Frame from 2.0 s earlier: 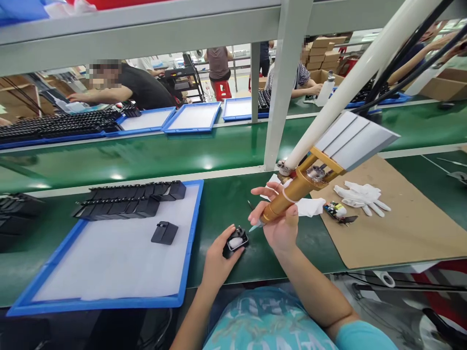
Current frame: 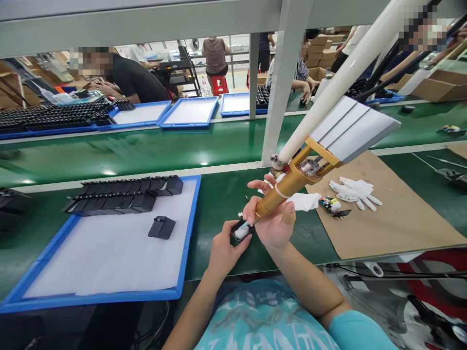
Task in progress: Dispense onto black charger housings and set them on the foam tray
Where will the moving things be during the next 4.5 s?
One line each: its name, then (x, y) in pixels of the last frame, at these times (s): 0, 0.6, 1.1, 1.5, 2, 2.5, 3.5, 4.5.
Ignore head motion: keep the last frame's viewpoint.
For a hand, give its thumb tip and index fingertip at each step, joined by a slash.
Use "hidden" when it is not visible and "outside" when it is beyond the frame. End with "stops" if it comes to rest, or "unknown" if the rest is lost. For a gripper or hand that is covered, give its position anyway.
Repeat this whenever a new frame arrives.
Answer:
gold glue dispenser gun: (301, 172) (309, 169) (314, 171) (314, 172) (312, 177) (312, 171) stops
black charger housing: (240, 231) (238, 233) (242, 235) (243, 234) (173, 228) (162, 230) (159, 244) (153, 200)
black charger housing: (161, 227) (161, 227) (161, 227) (161, 227) (161, 227) (171, 225) (176, 232) (167, 198)
left hand: (247, 236)/(241, 226) (244, 232)/(247, 220) (246, 235)/(247, 226) (246, 237)/(249, 225) (179, 226)/(172, 217) (153, 221)/(158, 213) (146, 236)/(159, 219) (172, 201)/(162, 186)
right hand: (292, 200)/(267, 181) (304, 189)/(282, 173) (305, 191)/(286, 177) (306, 191)/(288, 176) (308, 193)/(287, 175) (297, 193)/(291, 178) (294, 193)/(288, 180) (292, 193)/(286, 182)

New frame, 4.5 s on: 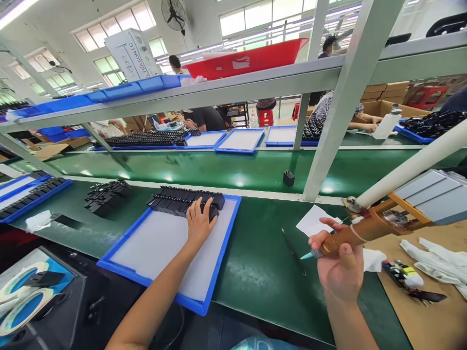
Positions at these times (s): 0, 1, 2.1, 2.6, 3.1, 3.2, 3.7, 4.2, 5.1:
gold glue dispenser gun: (375, 224) (364, 225) (374, 228) (371, 221) (372, 222) (366, 223) (361, 225) (364, 227) (358, 228)
black charger housing: (289, 178) (289, 178) (302, 247) (278, 266) (282, 274) (287, 271) (278, 268) (287, 267) (286, 271)
left hand: (214, 215)/(210, 200) (206, 209)/(201, 220) (260, 271)/(260, 242) (264, 263)/(268, 252) (262, 271)/(263, 259) (261, 268)/(263, 258) (271, 277)/(267, 258) (275, 280)/(274, 258) (286, 277)/(282, 256)
right hand: (343, 242)/(336, 227) (342, 242)/(337, 228) (345, 247)/(338, 230) (338, 243)/(334, 228) (333, 245)/(328, 229) (331, 245)/(328, 230) (344, 249)/(316, 223) (347, 251)/(319, 237) (340, 255)/(310, 237)

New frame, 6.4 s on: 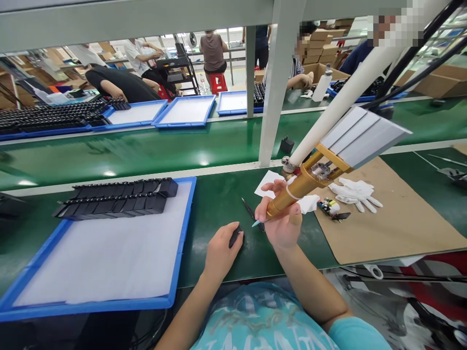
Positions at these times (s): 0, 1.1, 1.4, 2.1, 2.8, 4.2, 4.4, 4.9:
gold glue dispenser gun: (307, 178) (311, 176) (313, 174) (314, 174) (314, 174) (315, 152) (314, 147) (309, 133)
black charger housing: (236, 236) (236, 235) (237, 237) (206, 244) (182, 253) hidden hidden (216, 238)
black charger housing: (287, 146) (287, 146) (287, 146) (287, 146) (287, 146) (198, 153) (206, 151) (216, 187)
left hand: (240, 234)/(240, 225) (240, 232)/(242, 224) (243, 238)/(241, 221) (199, 230)/(214, 220) (170, 249)/(182, 229) (208, 155)/(203, 143) (213, 158)/(208, 148) (226, 198)/(227, 180)
right hand: (297, 202)/(277, 184) (299, 198)/(288, 184) (297, 200)/(291, 184) (296, 199)/(290, 181) (297, 199)/(291, 181) (287, 183)/(305, 168) (285, 183)/(304, 167) (279, 200)/(277, 193)

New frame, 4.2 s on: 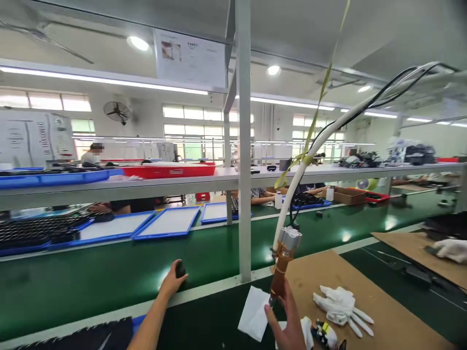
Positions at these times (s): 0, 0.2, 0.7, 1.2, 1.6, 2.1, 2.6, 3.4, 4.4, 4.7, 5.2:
gold glue dispenser gun: (282, 261) (280, 256) (272, 244) stops
black charger housing: hidden hidden outside outside outside outside outside outside outside outside (149, 323)
black charger housing: (180, 270) (189, 267) (196, 321) (198, 322) (200, 322) (200, 322) (201, 323) (203, 323) (202, 323) (202, 322) hidden
left hand: (189, 271)/(186, 256) (194, 275)/(190, 261) (204, 344)/(208, 308) (207, 341)/(209, 298) (208, 341)/(210, 299) stops
right hand: (273, 301)/(284, 277) (270, 301)/(282, 276) (267, 329)/(263, 317) outside outside outside outside outside outside outside (147, 330)/(157, 294)

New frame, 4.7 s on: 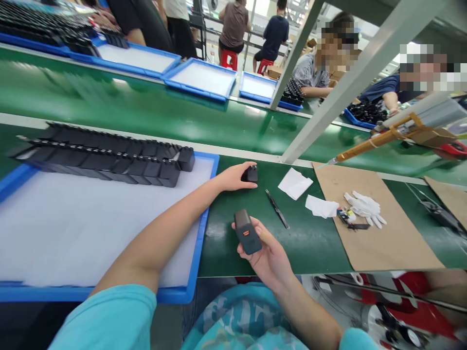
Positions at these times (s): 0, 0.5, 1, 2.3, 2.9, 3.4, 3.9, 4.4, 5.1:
gold glue dispenser gun: (387, 136) (387, 136) (387, 136) (384, 168) (403, 179) (413, 186) (416, 188) (416, 187) (422, 192)
black charger housing: (247, 232) (211, 158) (201, 162) stops
black charger housing: (250, 174) hidden hidden (258, 225) (260, 228) (259, 231) (264, 232) (264, 228) (272, 233)
right hand: (257, 227)/(245, 220) (211, 161)/(215, 138) (225, 169)/(229, 143) (358, 183)/(354, 170) (374, 198)/(351, 176) (392, 208)/(354, 185) (397, 209)/(353, 190) (402, 213)/(352, 185) (406, 220)/(357, 192)

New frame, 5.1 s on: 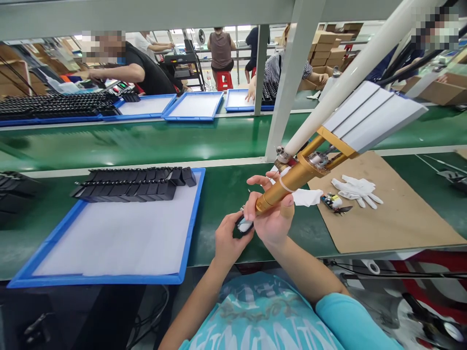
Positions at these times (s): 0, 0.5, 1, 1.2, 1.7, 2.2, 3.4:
gold glue dispenser gun: (301, 170) (307, 162) (317, 155) (318, 158) (317, 158) (319, 156) (321, 155)
black charger housing: (244, 225) (232, 221) (233, 220) (235, 222) (240, 221) (230, 222) (174, 181)
left hand: (251, 226)/(246, 214) (236, 226)/(233, 211) (240, 220)/(240, 211) (241, 219)/(243, 214) (242, 221)/(241, 209) (222, 211)/(228, 202) (185, 185)/(176, 170)
right hand: (290, 193)/(268, 178) (305, 184)/(285, 173) (311, 175)/(299, 164) (314, 177)/(301, 168) (313, 178)/(302, 166) (314, 175)/(306, 163) (309, 173)/(304, 163)

